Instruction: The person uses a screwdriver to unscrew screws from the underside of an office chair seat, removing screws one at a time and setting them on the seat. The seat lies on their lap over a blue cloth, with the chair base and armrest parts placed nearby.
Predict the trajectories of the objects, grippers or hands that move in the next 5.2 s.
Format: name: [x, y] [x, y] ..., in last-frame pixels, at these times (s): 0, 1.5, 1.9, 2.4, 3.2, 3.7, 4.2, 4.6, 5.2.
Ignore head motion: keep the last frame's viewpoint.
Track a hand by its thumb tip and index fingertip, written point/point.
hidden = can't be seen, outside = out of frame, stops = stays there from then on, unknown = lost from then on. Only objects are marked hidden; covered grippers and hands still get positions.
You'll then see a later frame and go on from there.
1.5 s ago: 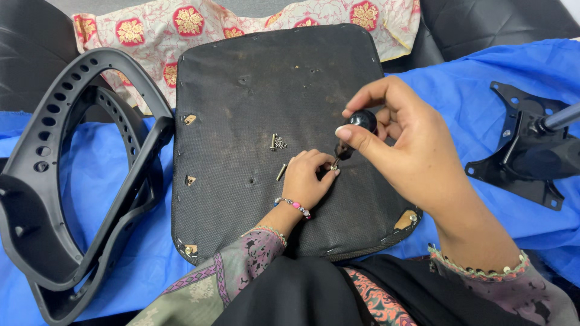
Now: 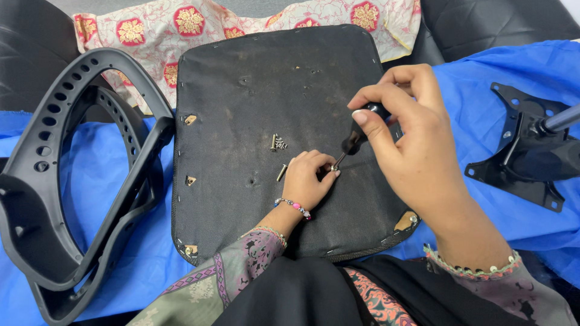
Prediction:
black-handled screwdriver: [358, 134] [357, 135] [356, 138] [348, 136] [367, 144] [353, 136] [354, 138] [365, 136] [364, 140]
right hand: [360, 117]/[360, 105] [356, 126]/[367, 107] [353, 122]/[350, 115] [368, 118]/[349, 116] [373, 112]/[381, 93] [364, 125]/[347, 116] [371, 116]/[354, 108] [394, 98]/[373, 103] [378, 118]/[377, 99]

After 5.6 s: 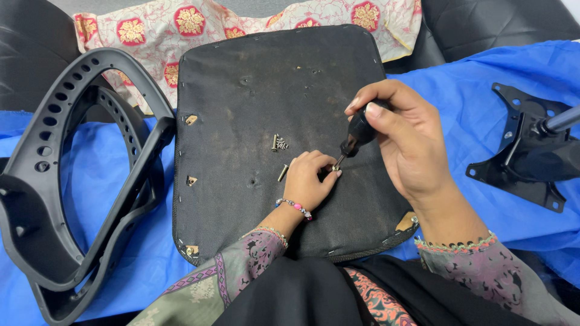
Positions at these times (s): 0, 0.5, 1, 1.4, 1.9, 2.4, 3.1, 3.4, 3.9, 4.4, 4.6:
black-handled screwdriver: [357, 135] [362, 139] [366, 147] [358, 142] [359, 137] [355, 150] [359, 139] [353, 138] [357, 153] [359, 137] [359, 131]
right hand: [372, 108]/[358, 101] [383, 109]/[370, 110] [382, 96]/[373, 109] [359, 105]/[382, 114] [367, 113]/[362, 102] [358, 124]/[351, 118] [348, 142]/[362, 98] [358, 139]/[346, 118] [360, 113]/[364, 92] [345, 125]/[375, 80] [364, 121]/[361, 102]

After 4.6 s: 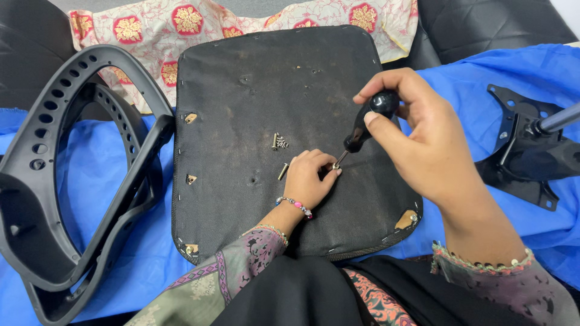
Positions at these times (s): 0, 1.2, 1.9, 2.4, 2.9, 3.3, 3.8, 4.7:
black-handled screwdriver: [363, 129] [360, 131] [362, 132] [368, 142] [362, 134] [367, 134] [368, 142] [362, 137]
right hand: [369, 118]/[366, 99] [360, 117]/[372, 87] [365, 118]/[374, 85] [370, 110]/[363, 91] [354, 116]/[376, 80] [379, 112]/[365, 99] [362, 105]/[375, 90] [348, 126]/[356, 118]

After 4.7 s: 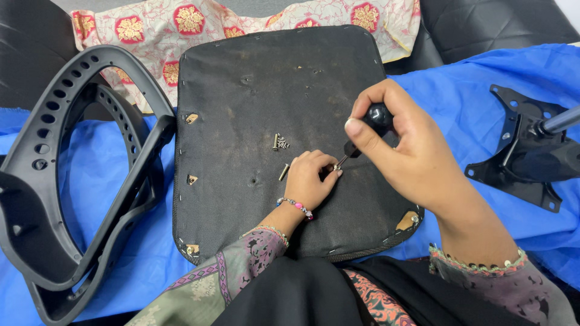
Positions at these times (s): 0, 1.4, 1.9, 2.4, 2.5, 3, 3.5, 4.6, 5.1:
black-handled screwdriver: [362, 138] [363, 141] [356, 132] [364, 148] [366, 151] [360, 147] [355, 137] [367, 133] [357, 130]
right hand: [348, 127]/[356, 119] [361, 113]/[369, 111] [361, 101]/[363, 79] [372, 112]/[360, 114] [366, 110]/[364, 119] [347, 120]/[375, 126] [358, 112]/[360, 109] [359, 106]/[383, 94] [353, 128]/[358, 94]

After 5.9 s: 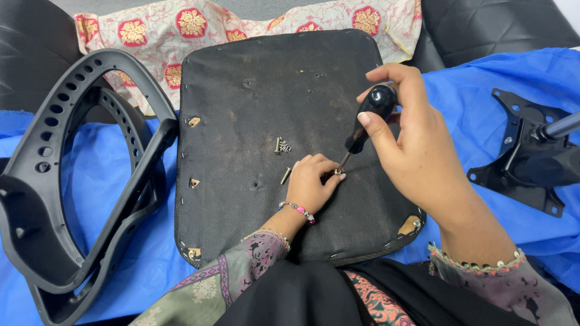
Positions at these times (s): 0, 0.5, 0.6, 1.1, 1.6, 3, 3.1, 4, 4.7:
black-handled screwdriver: [363, 129] [362, 136] [363, 137] [394, 126] [379, 137] [390, 152] [394, 154] [444, 165] [478, 180]
long silver screw: [338, 172] [338, 171] [338, 170] [333, 162] [330, 160] [305, 175] stops
left hand: [343, 175]/[339, 170] [346, 175]/[337, 171] [346, 174]/[337, 170] [341, 165]/[330, 165] [336, 162]/[334, 159] [380, 209]/[386, 182] [379, 210]/[388, 183] [407, 225]/[414, 211] [407, 218]/[407, 212]
right hand: [364, 116]/[374, 80] [350, 120]/[360, 104] [356, 117]/[363, 103] [435, 83]/[433, 74] [434, 119]/[416, 126] [432, 158]/[397, 155] [437, 158]/[400, 156] [470, 157]/[454, 166] [483, 172]/[492, 170]

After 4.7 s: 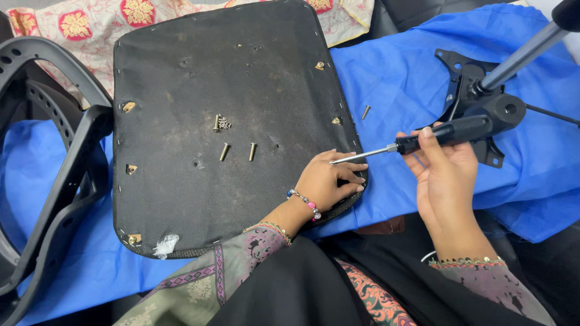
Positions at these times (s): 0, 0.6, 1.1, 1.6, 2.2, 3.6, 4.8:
black-handled screwdriver: [421, 142] [406, 150] [394, 153] [390, 149] [398, 160] [387, 157] [377, 171]
silver screw: [360, 187] [360, 187] [358, 191] [358, 191] [358, 191] [357, 189] [343, 192]
right hand: [425, 133]/[434, 130] [390, 150]/[426, 125] [372, 157]/[403, 130] [374, 157]/[409, 127] [416, 167]/[394, 149] [439, 139]/[390, 133] [431, 147]/[380, 160]

